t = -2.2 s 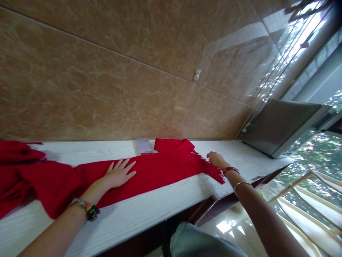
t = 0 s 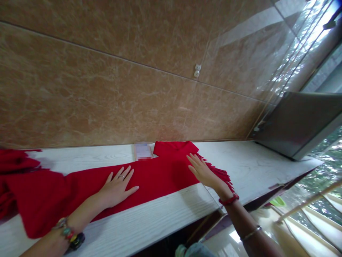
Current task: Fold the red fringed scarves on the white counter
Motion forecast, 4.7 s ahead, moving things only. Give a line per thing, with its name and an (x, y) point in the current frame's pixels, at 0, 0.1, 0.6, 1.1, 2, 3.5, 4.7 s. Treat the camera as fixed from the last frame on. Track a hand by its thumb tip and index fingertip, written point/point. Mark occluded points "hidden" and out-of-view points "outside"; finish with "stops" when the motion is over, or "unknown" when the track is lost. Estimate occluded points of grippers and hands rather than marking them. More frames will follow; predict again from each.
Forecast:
long red fringed scarf: (139, 181) (139, 181) (139, 181) (139, 181) (139, 181) (139, 181) (128, 184)
left hand: (138, 187)/(133, 170) (138, 187)/(133, 170) (139, 186)/(133, 170) (135, 179)/(132, 170) (103, 161)/(113, 164) (126, 174)/(125, 167) (123, 186)/(124, 172)
right hand: (189, 167)/(186, 157) (174, 167)/(171, 155) (189, 159)/(186, 154) (152, 170)/(152, 160) (180, 162)/(183, 156) unknown

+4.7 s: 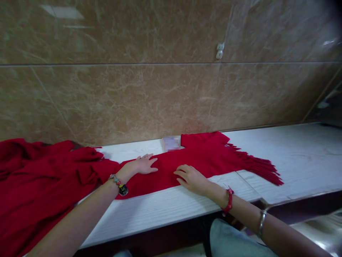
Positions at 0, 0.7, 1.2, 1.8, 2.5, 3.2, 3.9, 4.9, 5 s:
long red fringed scarf: (162, 172) (161, 172) (170, 173) (158, 163) (157, 161) (156, 163) (155, 163) (157, 170) (156, 166)
left hand: (159, 171)/(158, 161) (147, 166)/(150, 160) (163, 170)/(165, 159) (171, 188)/(171, 178) (167, 179)/(167, 178) (166, 179)/(167, 179) (165, 184)/(166, 183) (155, 169)/(159, 168) (165, 177)/(170, 173)
right hand: (177, 178)/(172, 174) (189, 181)/(185, 177) (194, 179)/(189, 180) (186, 176)/(182, 175) (181, 181)/(179, 174) (176, 179)/(175, 177) (175, 180)/(174, 181) (176, 181)/(172, 184) (176, 182)/(173, 184)

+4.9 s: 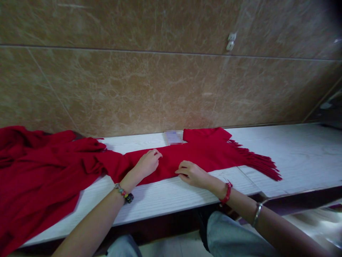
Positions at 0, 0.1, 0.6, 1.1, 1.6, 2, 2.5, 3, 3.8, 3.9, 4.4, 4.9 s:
long red fringed scarf: (164, 162) (162, 157) (163, 162) (163, 154) (163, 154) (165, 162) (166, 161) (166, 161) (177, 151) (189, 143) (199, 156) (201, 159)
left hand: (158, 161)/(162, 160) (168, 169)/(173, 165) (164, 168)/(168, 158) (170, 181)/(171, 170) (169, 172)/(167, 173) (164, 160)/(162, 154) (168, 146)/(166, 148) (175, 145)/(172, 146) (191, 121)/(189, 122) (201, 116)/(200, 116) (223, 127)/(222, 128) (223, 133)/(223, 134)
right hand: (179, 174)/(175, 176) (179, 174)/(176, 176) (179, 174)/(176, 175) (179, 169)/(177, 170) (178, 169)/(177, 170) (179, 171)/(180, 175) (182, 171)/(182, 175) (181, 171)/(181, 174) (220, 148)/(215, 151) (237, 142)/(231, 146) (253, 153)/(248, 156) (253, 158)/(248, 160)

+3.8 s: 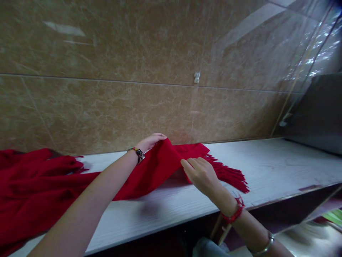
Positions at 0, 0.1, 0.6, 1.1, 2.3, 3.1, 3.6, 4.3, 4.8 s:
long red fringed scarf: (152, 168) (165, 160) (181, 171) (184, 174) (143, 185) (136, 190) (137, 189) (132, 190) (123, 195)
left hand: (168, 139)/(167, 140) (177, 134)/(177, 135) (200, 144)/(200, 145) (202, 149)/(202, 150) (146, 191)/(152, 186) (131, 183)/(144, 180) (145, 188)/(145, 181) (122, 177)/(129, 175) (81, 222)/(94, 221)
right hand: (185, 164)/(183, 166) (200, 158)/(197, 161) (223, 168)/(220, 170) (225, 173)/(221, 175) unknown

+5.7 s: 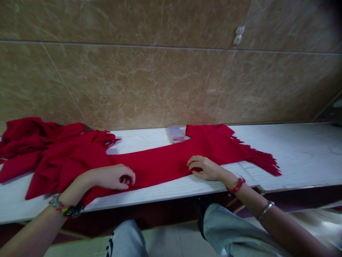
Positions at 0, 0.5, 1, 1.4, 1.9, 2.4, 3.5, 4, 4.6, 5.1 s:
long red fringed scarf: (157, 165) (160, 166) (161, 163) (161, 163) (161, 163) (161, 163) (161, 163) (135, 171) (123, 169) (128, 172)
left hand: (128, 186)/(132, 188) (167, 159)/(164, 150) (172, 161)/(165, 150) unknown
right hand: (193, 171)/(188, 172) (181, 165)/(177, 157) (177, 163)/(173, 151) (186, 162)/(181, 154) (190, 149)/(188, 141) (214, 139)/(213, 133) (169, 164)/(167, 154) (148, 167)/(146, 159) stops

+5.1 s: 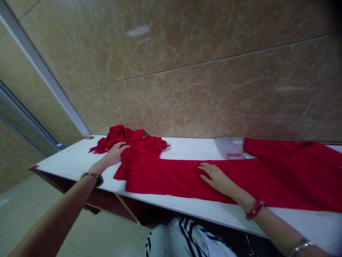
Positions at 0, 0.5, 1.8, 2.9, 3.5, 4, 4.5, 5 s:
long red fringed scarf: (186, 178) (191, 178) (190, 178) (188, 171) stops
left hand: (123, 155)/(130, 148) (163, 162)/(165, 164) (169, 159)/(167, 159) (143, 171)/(147, 168) (129, 170)/(135, 171) (130, 176)/(134, 178) (141, 183)/(142, 181) (158, 177)/(165, 175)
right hand: (201, 175)/(197, 168) (202, 173)/(198, 166) (198, 179)/(191, 169) (197, 186)/(191, 187) (196, 188)/(192, 189) (197, 186)/(193, 189) (197, 192)/(190, 188) (201, 187)/(189, 184)

